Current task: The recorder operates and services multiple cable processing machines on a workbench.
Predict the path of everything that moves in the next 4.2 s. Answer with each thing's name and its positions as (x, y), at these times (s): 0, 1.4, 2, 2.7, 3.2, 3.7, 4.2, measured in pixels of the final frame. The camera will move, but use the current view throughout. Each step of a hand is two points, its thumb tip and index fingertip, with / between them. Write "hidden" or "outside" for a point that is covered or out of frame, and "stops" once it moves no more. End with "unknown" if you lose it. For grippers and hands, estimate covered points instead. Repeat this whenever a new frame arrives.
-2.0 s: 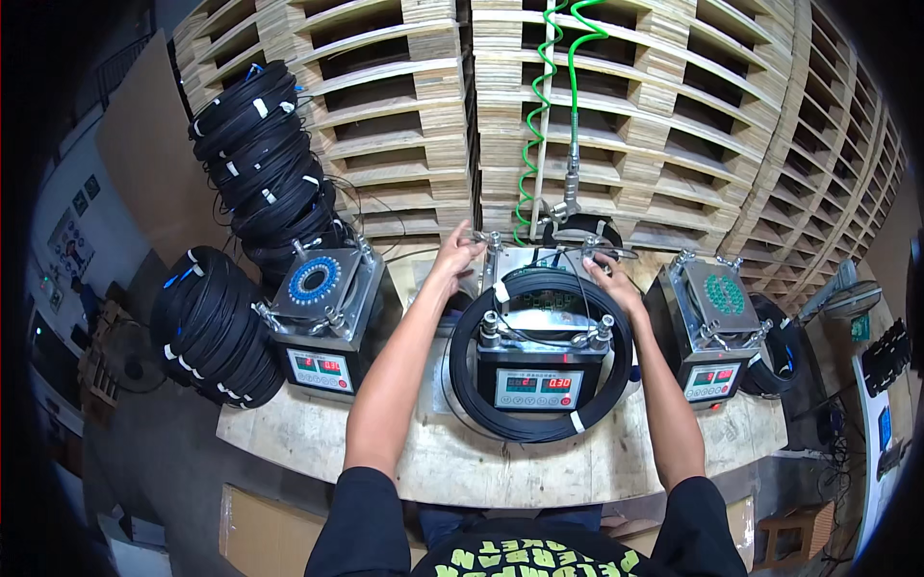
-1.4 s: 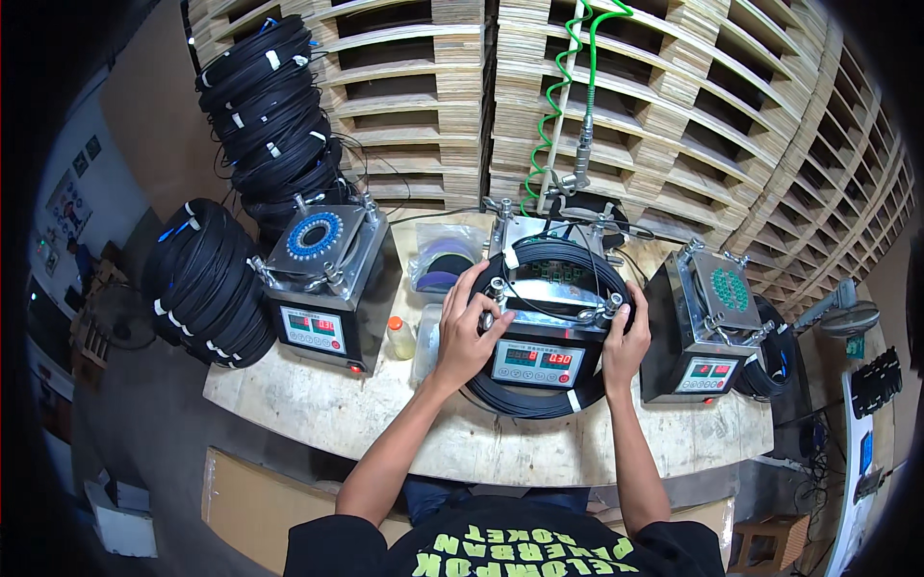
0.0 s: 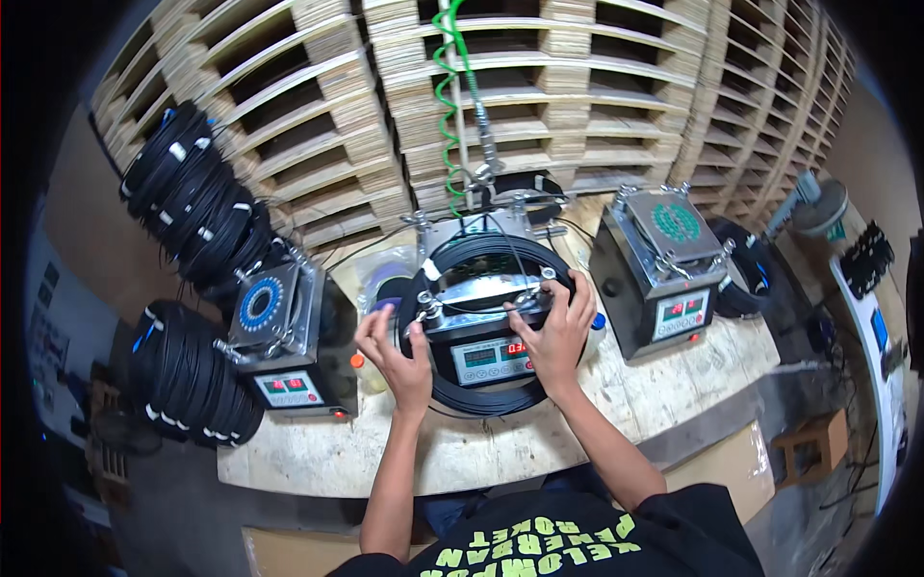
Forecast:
metal clamp lever: (536, 290) (563, 292) stops
left hand: (414, 325)/(394, 307) (409, 324)/(403, 301) (408, 316)/(402, 292) (410, 320)/(404, 297) (410, 321)/(404, 297) (412, 321)/(402, 294) (386, 316)/(403, 299)
right hand: (519, 310)/(550, 286) (568, 298)/(578, 294) (526, 359)/(534, 345) (529, 366)/(534, 355) (525, 366)/(534, 354) (547, 348)/(552, 342) (569, 248)/(548, 252)

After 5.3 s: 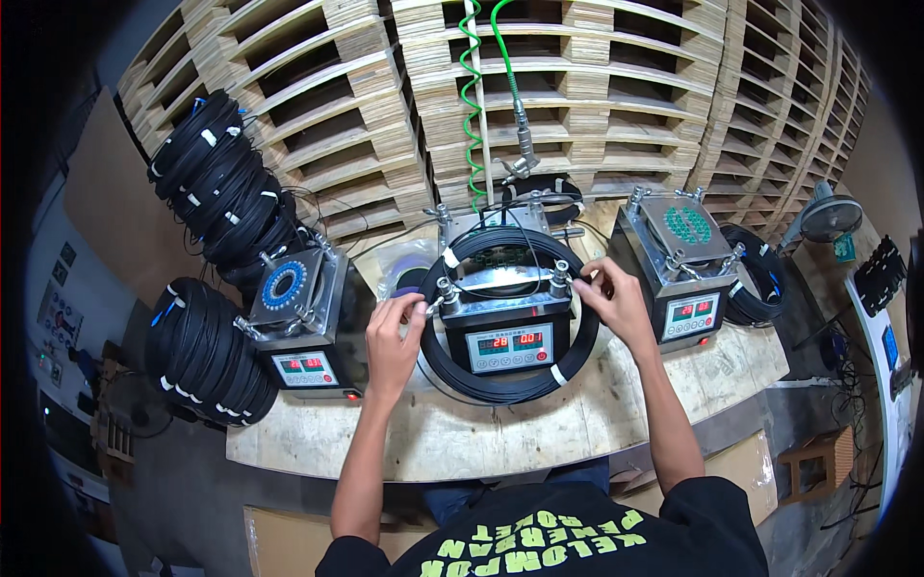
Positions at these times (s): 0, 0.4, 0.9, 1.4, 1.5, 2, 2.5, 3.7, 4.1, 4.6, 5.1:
left hand: (423, 309)/(419, 300) (440, 315)/(423, 315) (410, 206)/(418, 222) (431, 206)/(425, 210) (435, 211)/(422, 211) (449, 204)/(432, 214) (450, 199)/(433, 205) (447, 198)/(435, 206) (455, 204)/(432, 206) stops
right hand: (583, 279)/(590, 274) (579, 291)/(586, 288) (558, 184)/(552, 189) (547, 193)/(548, 202) (552, 209)/(550, 212) (527, 209)/(532, 209) (541, 201)/(541, 206) stops

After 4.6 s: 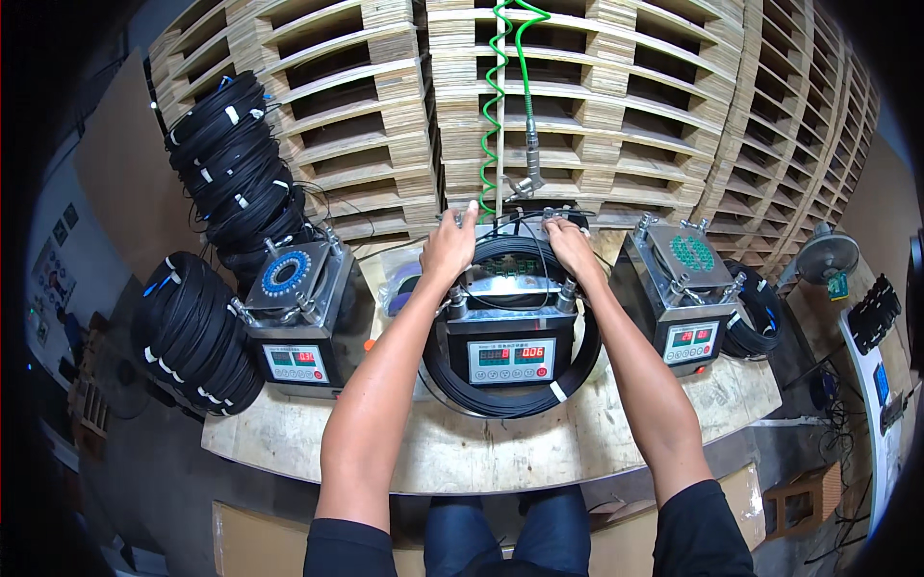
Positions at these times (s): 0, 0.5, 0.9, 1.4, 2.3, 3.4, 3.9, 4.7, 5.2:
left hand: (470, 207)/(450, 213) (469, 214)/(444, 214) (469, 212)/(441, 213) (468, 217)/(440, 214) (470, 218)/(443, 218) (470, 221)/(436, 225) (480, 223)/(436, 226) (474, 219)/(435, 228) (467, 221)/(421, 230)

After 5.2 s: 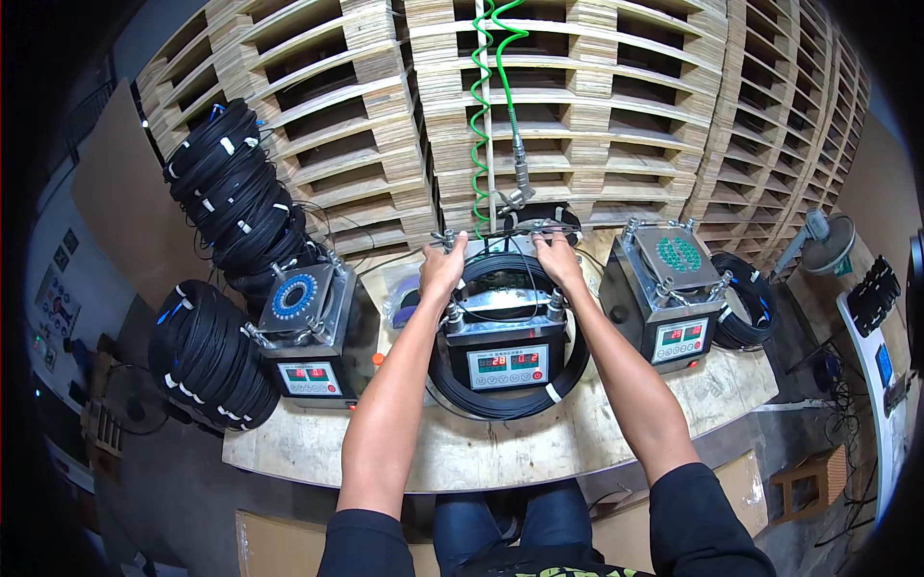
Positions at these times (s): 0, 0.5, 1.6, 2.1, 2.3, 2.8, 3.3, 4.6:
left hand: (464, 235)/(421, 244) (461, 235)/(434, 242) (464, 238)/(439, 239) (459, 236)/(439, 236) (464, 236)/(440, 238) (466, 235)/(438, 239) (465, 234)/(440, 239) (452, 228)/(445, 244)

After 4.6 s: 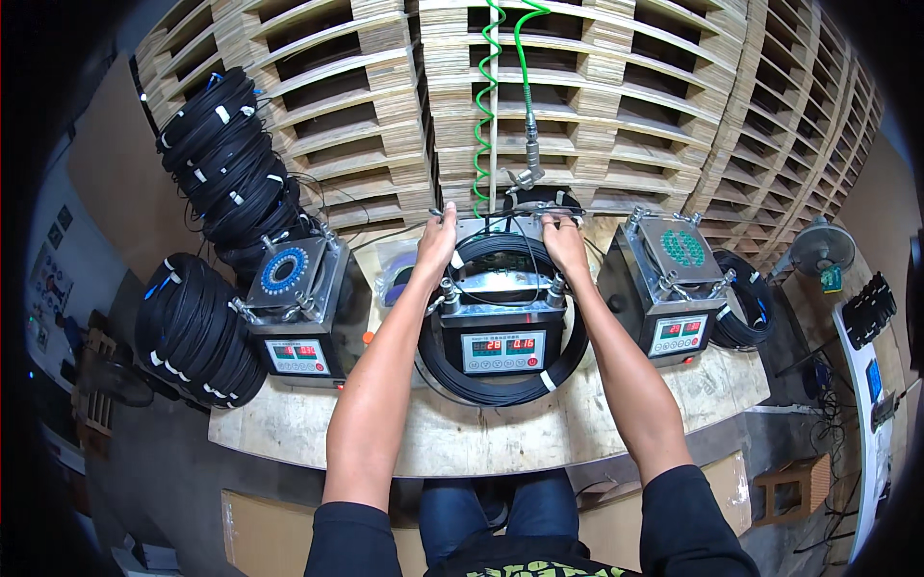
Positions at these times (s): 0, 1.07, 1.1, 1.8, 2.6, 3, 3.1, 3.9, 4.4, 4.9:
left hand: (451, 205)/(442, 221) (451, 208)/(432, 215) (452, 207)/(432, 214) (454, 211)/(431, 213) (455, 211)/(423, 215) (452, 208)/(434, 217) stops

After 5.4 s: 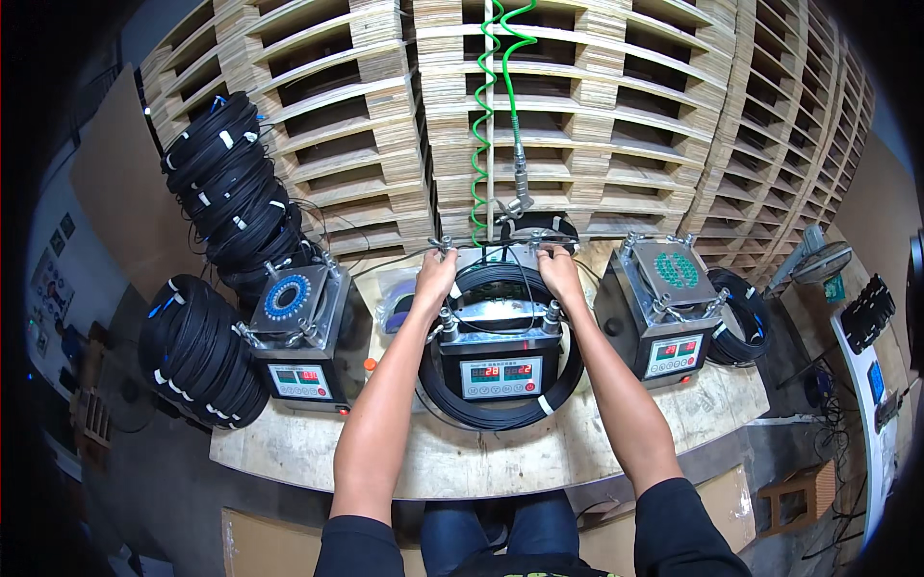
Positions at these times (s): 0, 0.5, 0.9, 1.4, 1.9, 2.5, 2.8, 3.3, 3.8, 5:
left hand: (453, 248)/(435, 251) (452, 250)/(436, 253) (447, 242)/(434, 251) (436, 239)/(445, 258) (436, 239)/(446, 267) (442, 237)/(446, 263) (445, 239)/(446, 265) (445, 243)/(446, 261) (442, 248)/(436, 253) (446, 246)/(433, 250)

